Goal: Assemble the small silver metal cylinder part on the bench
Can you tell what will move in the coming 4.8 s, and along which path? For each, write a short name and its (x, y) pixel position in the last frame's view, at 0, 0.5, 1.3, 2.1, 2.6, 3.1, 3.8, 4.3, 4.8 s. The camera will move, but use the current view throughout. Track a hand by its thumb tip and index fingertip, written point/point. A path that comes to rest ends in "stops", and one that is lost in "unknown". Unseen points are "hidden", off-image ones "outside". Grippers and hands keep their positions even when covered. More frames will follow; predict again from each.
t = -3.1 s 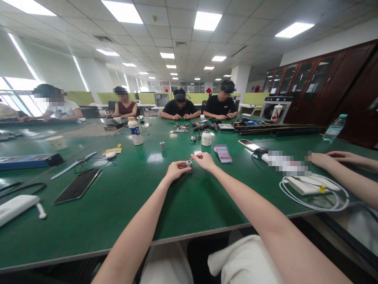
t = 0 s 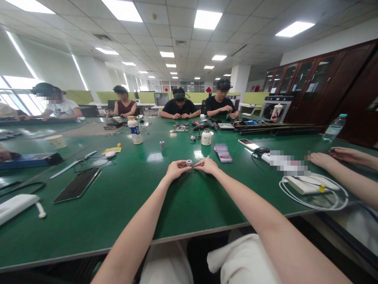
right hand: (195, 168)/(195, 167) (192, 156)/(192, 156) (188, 159)/(188, 160) (192, 150)/(192, 159) (189, 156)/(191, 157) (195, 170)/(197, 169) (195, 160)/(194, 159) (190, 159)/(190, 158) (190, 157)/(190, 161)

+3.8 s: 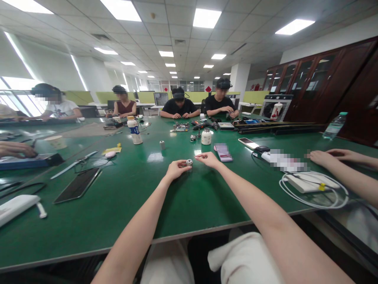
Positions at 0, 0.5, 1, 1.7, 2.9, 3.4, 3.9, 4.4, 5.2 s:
right hand: (195, 159)/(194, 159) (190, 158)/(189, 157) (190, 157)/(190, 160) (188, 161)/(189, 162) (196, 160)/(197, 162) (195, 165)/(195, 165) (189, 159)/(186, 159) (190, 157)/(190, 162) (188, 157)/(187, 160)

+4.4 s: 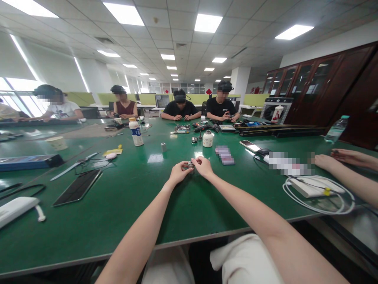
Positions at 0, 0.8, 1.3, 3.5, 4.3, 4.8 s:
left hand: (193, 169)/(191, 164) (192, 170)/(191, 164) (192, 162)/(191, 161) (190, 162)/(190, 162) (185, 166)/(184, 166) (190, 161)/(189, 163)

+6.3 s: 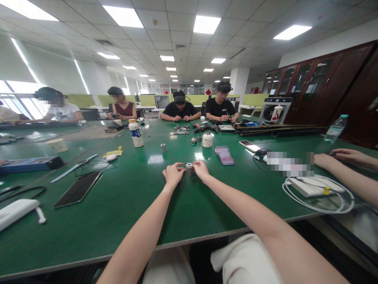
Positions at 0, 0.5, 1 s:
left hand: (184, 169)/(183, 165) (188, 162)/(188, 159) (188, 162)/(190, 159)

